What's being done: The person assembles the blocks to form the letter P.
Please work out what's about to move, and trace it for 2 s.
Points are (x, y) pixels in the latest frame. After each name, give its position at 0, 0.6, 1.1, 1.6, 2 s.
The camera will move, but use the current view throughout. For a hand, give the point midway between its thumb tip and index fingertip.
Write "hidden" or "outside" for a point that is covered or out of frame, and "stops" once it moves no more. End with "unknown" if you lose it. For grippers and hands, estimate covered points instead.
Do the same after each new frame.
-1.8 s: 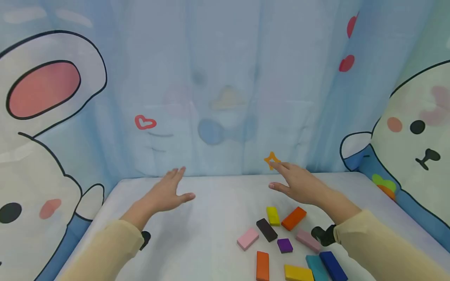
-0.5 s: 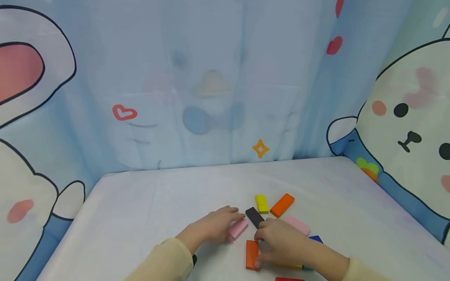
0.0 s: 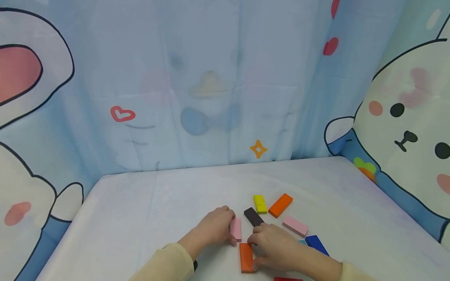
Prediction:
right hand: (262, 254) (258, 255) (257, 253) (255, 237) (252, 238)

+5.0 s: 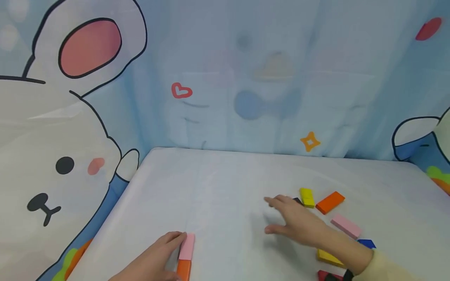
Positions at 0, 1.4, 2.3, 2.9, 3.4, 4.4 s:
orange block: (330, 202) hidden (273, 182) (228, 199) (205, 212) (193, 218)

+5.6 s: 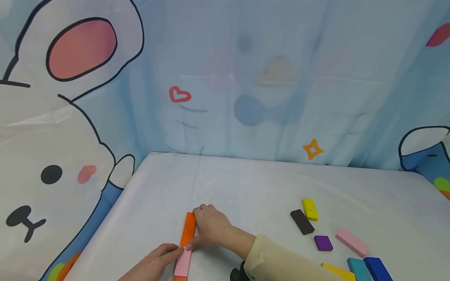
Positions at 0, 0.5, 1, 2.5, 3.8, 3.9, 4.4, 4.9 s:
small yellow block: (310, 209) (310, 209) (310, 209) (308, 209) (276, 196) (269, 197) (253, 198) (230, 199)
left hand: (199, 264) (199, 250) stops
right hand: (205, 228) (204, 229) (204, 228) (318, 204) (289, 194) (282, 194) (266, 195) (244, 195)

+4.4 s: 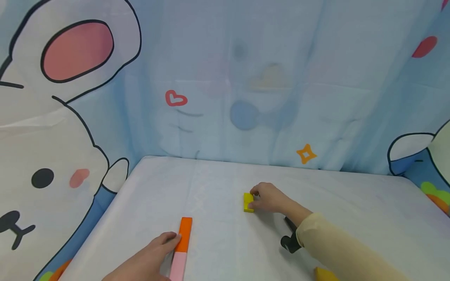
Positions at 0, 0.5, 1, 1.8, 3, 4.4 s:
small yellow block: (248, 202) (226, 203) (198, 206) (189, 207) stops
left hand: (196, 257) (195, 257) (196, 258) (195, 258) (195, 257) (200, 230)
right hand: (261, 199) (240, 198) (214, 202) (205, 205) (204, 207) (212, 206)

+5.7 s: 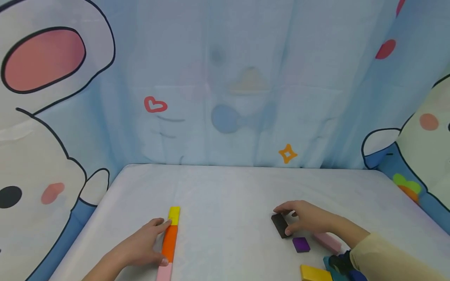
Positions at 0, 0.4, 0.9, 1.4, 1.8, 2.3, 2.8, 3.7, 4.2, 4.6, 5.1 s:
dark brown block: (281, 226) (281, 225) (275, 222) (253, 214) (251, 213) (234, 209) (203, 202) (179, 198) stops
right hand: (289, 221) (294, 223) (288, 220) (267, 212) (263, 210) (246, 204) (216, 197) (194, 194) stops

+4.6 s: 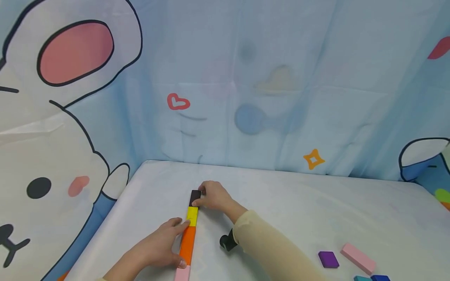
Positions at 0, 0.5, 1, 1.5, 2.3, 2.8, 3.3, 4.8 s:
left hand: (204, 240) (203, 239) (203, 221) (206, 214) stops
right hand: (210, 196) (210, 197) (209, 197) (210, 198) (244, 206) (298, 221) (347, 241) (376, 252)

